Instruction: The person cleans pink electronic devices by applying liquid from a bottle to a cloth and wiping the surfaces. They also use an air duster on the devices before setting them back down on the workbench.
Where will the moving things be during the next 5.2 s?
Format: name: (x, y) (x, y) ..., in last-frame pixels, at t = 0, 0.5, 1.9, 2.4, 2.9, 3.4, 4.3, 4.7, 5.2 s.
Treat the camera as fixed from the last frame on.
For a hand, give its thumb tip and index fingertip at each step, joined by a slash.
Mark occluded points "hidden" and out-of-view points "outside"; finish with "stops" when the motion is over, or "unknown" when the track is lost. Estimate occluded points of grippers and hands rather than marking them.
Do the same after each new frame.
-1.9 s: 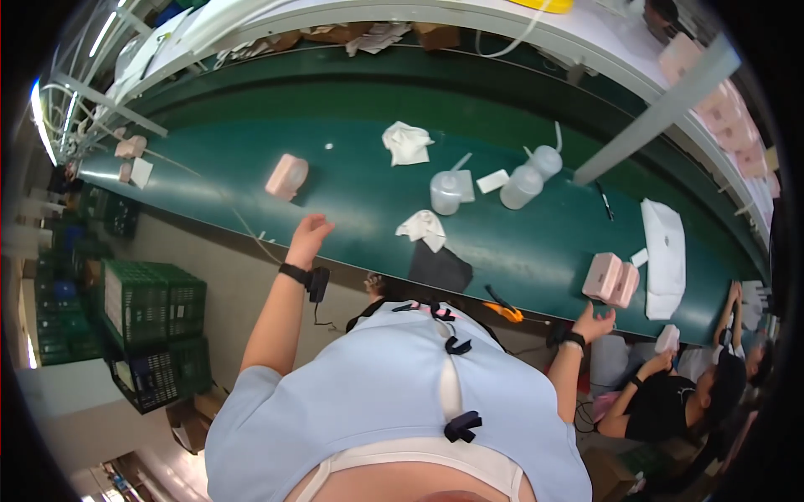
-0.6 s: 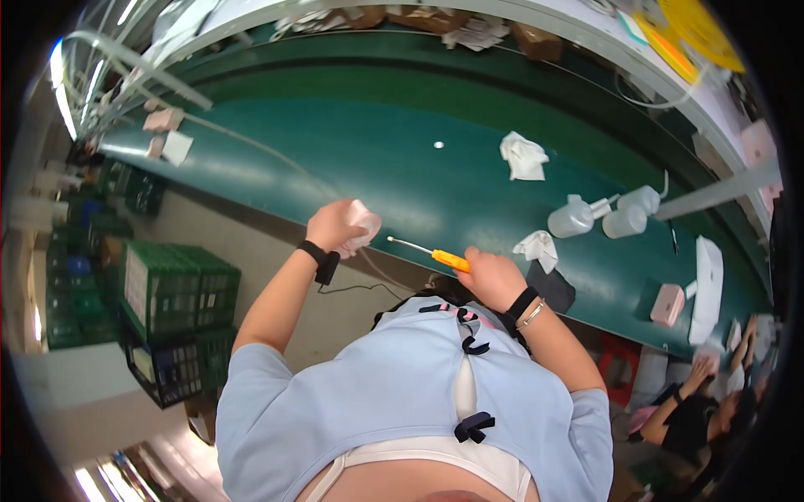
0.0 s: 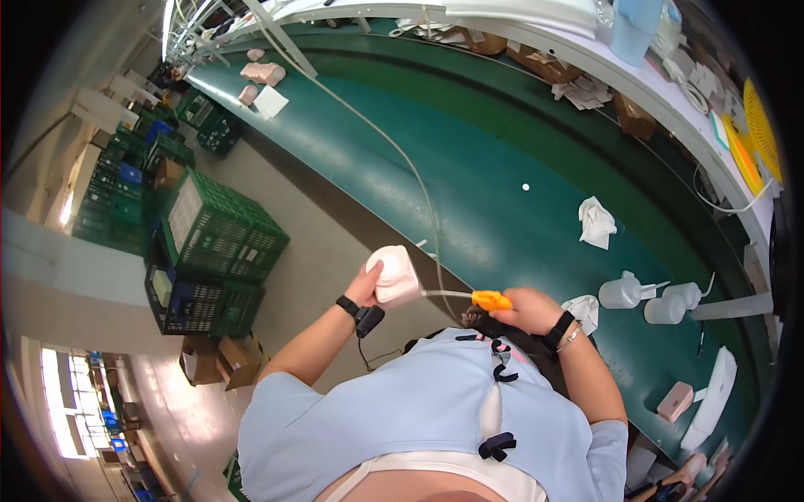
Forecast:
pink electronic device: (394, 276) (394, 263) (478, 253) (566, 339) (551, 337) (522, 320) (523, 326) (530, 321) (546, 317)
orange air duster gun: (490, 300) (509, 287) (591, 413) (596, 399) stops
white cleaning cloth: (582, 312) (582, 312) (582, 312) (582, 312) (582, 312) (564, 312) (570, 311) (576, 319) (591, 303)
left hand: (385, 258)/(390, 255) (383, 254)/(399, 255) (485, 247)/(510, 246) (563, 297)/(579, 314) (531, 305)/(548, 317) (497, 297)/(518, 308) (507, 315)/(520, 298) (511, 308)/(524, 296) (520, 298)/(537, 295)
right hand: (496, 314)/(510, 308) (504, 308)/(518, 303) (586, 401)/(589, 401) (592, 393)/(588, 390) (573, 339)/(582, 332) (561, 316)/(564, 312) (551, 310)/(560, 303) (572, 309)/(571, 296) (584, 302)/(584, 287)

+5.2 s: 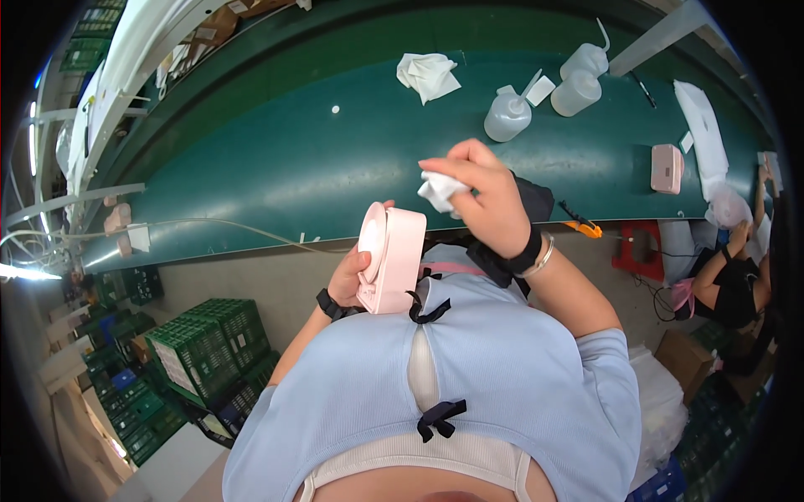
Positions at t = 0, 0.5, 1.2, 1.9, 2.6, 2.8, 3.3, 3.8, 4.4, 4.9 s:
pink electronic device: (392, 259) (376, 266) (376, 258) (376, 216) (360, 211) (378, 219) (369, 236) (371, 205) (394, 167) (441, 171)
white cleaning cloth: (441, 191) (388, 235) (415, 236) (359, 229) (425, 205) (440, 207) (346, 167) (366, 212) (471, 203) (492, 224)
left hand: (364, 251)/(401, 214) (355, 250)/(387, 228) (348, 251)/(388, 209) (349, 198)/(386, 195) (372, 197)/(406, 199) (346, 191)/(408, 194) (328, 198)/(386, 187) (336, 187)/(385, 177) (351, 153)/(402, 137) (390, 144)/(443, 142)
right hand: (444, 187)/(430, 172) (416, 285)/(394, 281) (434, 236)/(412, 222) (397, 236)/(358, 230) (394, 178)/(386, 169) (398, 182)/(392, 180) (371, 231)/(350, 186) (398, 239)/(365, 204) (460, 211)/(470, 183) (497, 200)/(496, 195)

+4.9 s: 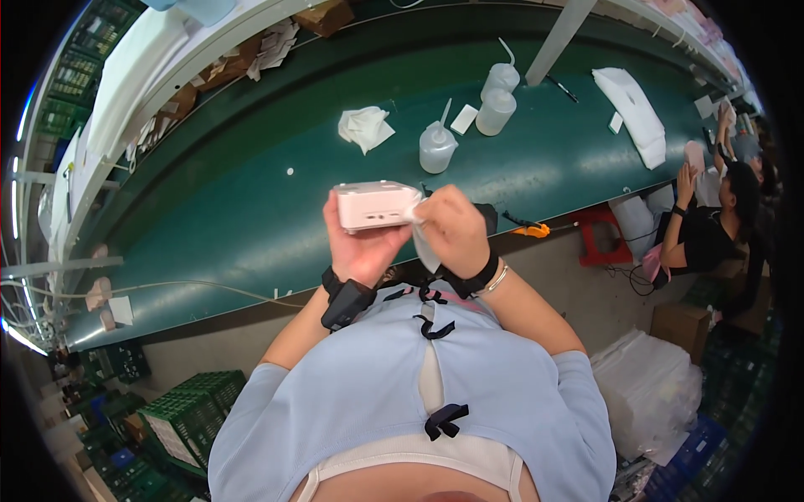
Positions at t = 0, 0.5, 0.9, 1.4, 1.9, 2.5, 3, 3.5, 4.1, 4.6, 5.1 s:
pink electronic device: (377, 206) (325, 237) (315, 238) (324, 204) (329, 200) (334, 194) (327, 211) (326, 211) (325, 221) (308, 260) (322, 287)
orange air duster gun: (533, 230) (533, 230) (533, 230) (533, 230) (533, 230) (533, 230) (533, 230) (533, 230) (533, 230) (533, 230) (551, 203)
white cleaning cloth: (423, 236) (505, 165) hidden hidden hidden hidden hidden hidden hidden hidden hidden
white and teal sponge block: (464, 119) (458, 120) (449, 114) (349, 192) (353, 200) (357, 182) (330, 212) (320, 218) (383, 172) (359, 199) (359, 199)
left hand: (331, 191)/(374, 181) (298, 228)/(333, 216) (284, 234)/(320, 215) (283, 209)/(321, 181) unknown
right hand: (427, 218)/(425, 213) (465, 141)/(459, 128) (461, 124)/(460, 109) (360, 213)/(355, 179) (354, 201)/(355, 172) (360, 196)/(363, 166) (334, 228)/(327, 196) (333, 227)/(322, 199) (387, 183)/(393, 165) (512, 246)/(515, 246) (537, 210)/(538, 204)

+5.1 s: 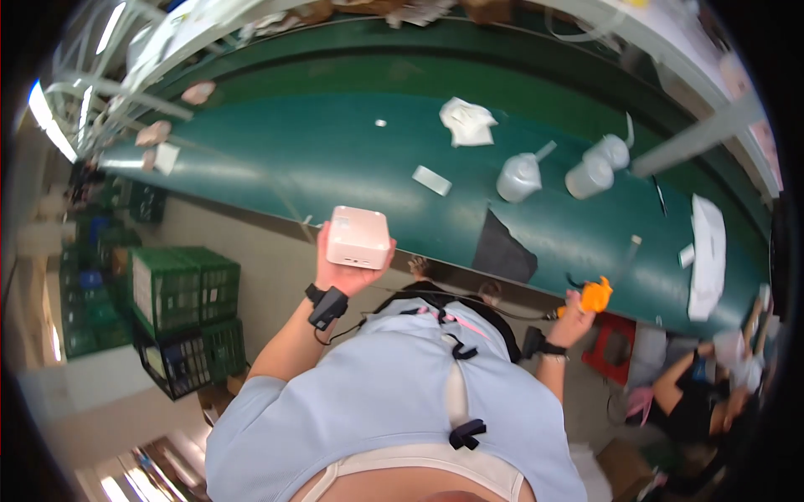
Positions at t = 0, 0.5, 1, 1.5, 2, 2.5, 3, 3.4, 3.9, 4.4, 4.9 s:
pink electronic device: (358, 237) (316, 260) (327, 310) (310, 293) (308, 292) (294, 256) (353, 223) (377, 235) (451, 262) (497, 251) (625, 300)
orange air duster gun: (593, 296) (438, 294) (432, 270) (423, 264) (418, 286) (450, 268) (456, 284) (511, 287) (559, 303) stops
left hand: (325, 221)/(370, 217) (333, 263)/(306, 232) (336, 321)/(337, 281) (315, 290)/(298, 273) (314, 280)/(327, 276) (285, 256)/(326, 234) (354, 236)/(356, 190) (383, 252)/(385, 208) (413, 254)/(474, 226) (477, 218)/(493, 223) (564, 268)/(569, 267)
right hand: (578, 294)/(583, 289) (456, 307)/(470, 287) (452, 284)/(462, 264) (446, 278)/(456, 257) (441, 292)/(450, 272) (462, 292)/(467, 279) (464, 306)/(483, 292) (499, 300)/(512, 287) (545, 296)/(545, 299) (533, 315)/(537, 316) (597, 299)/(606, 282)

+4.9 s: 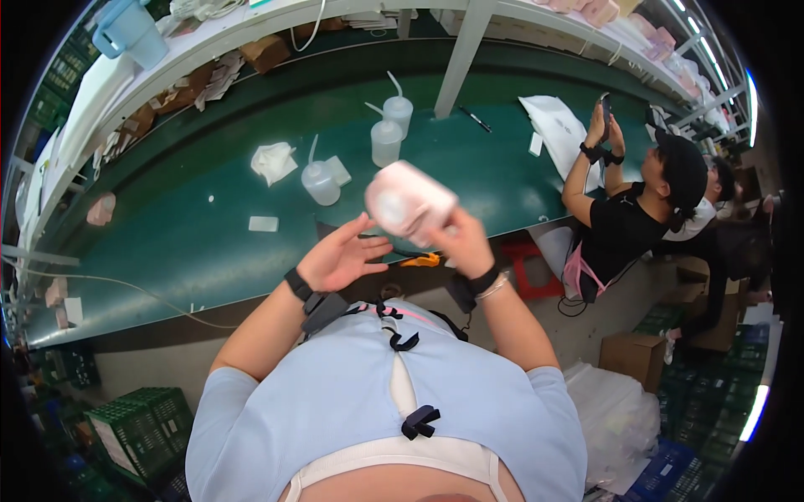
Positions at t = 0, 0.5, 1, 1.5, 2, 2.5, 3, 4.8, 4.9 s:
pink electronic device: (410, 203) (489, 167) (495, 161) stops
white cleaning cloth: (422, 238) (484, 196) (531, 193) (459, 260) (322, 304) (183, 239) (149, 216) hidden hidden
pair of pink electronic devices: (95, 215) (95, 215) (95, 215) (95, 215) (95, 215) (95, 215) (143, 199) (199, 238) (192, 242)
left hand: (361, 221)/(378, 219) outside unknown
right hand: (429, 228)/(431, 211) (505, 182)/(498, 173) (541, 170)/(534, 168) (481, 196)/(466, 199) (314, 257)/(307, 261) (162, 217)/(168, 225) (131, 198)/(154, 199) (252, 227)/(260, 208) (256, 224)/(264, 206)

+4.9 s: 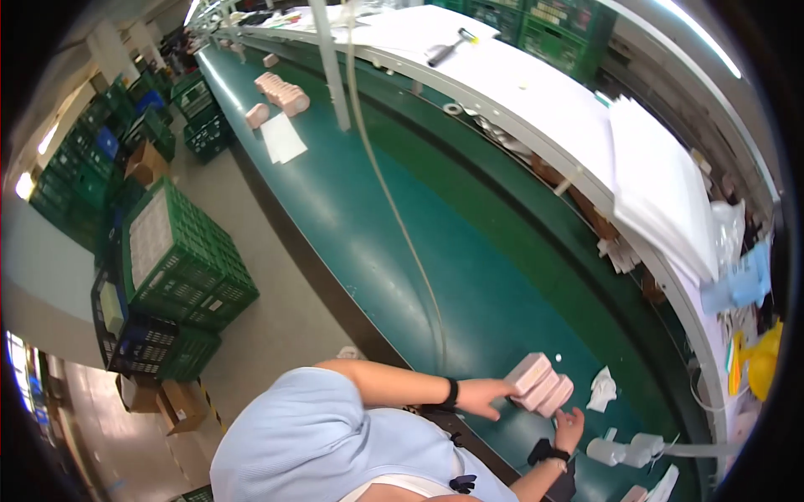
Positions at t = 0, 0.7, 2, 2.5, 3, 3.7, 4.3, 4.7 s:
translucent squeeze bottle: (607, 452) (607, 452) (610, 448) (611, 454) (581, 473) (576, 458) (578, 455) (604, 448)
pink electronic device: (555, 395) (555, 395) (549, 387) (551, 424) (534, 419) (517, 423) (505, 416) (508, 413)
left hand: (496, 419)/(520, 392) (304, 307)/(316, 292) (552, 397)/(554, 363) (551, 421)/(556, 404) (533, 412)/(536, 398) (515, 414)/(519, 407) (505, 404)/(508, 399) (508, 405)/(510, 399)
right hand: (557, 414)/(572, 409) (374, 358)/(383, 363) (590, 442)/(604, 449) (588, 446)/(600, 446) (556, 466)/(569, 458) (564, 445)/(558, 439) (563, 445)/(563, 438) (577, 445)/(595, 437)

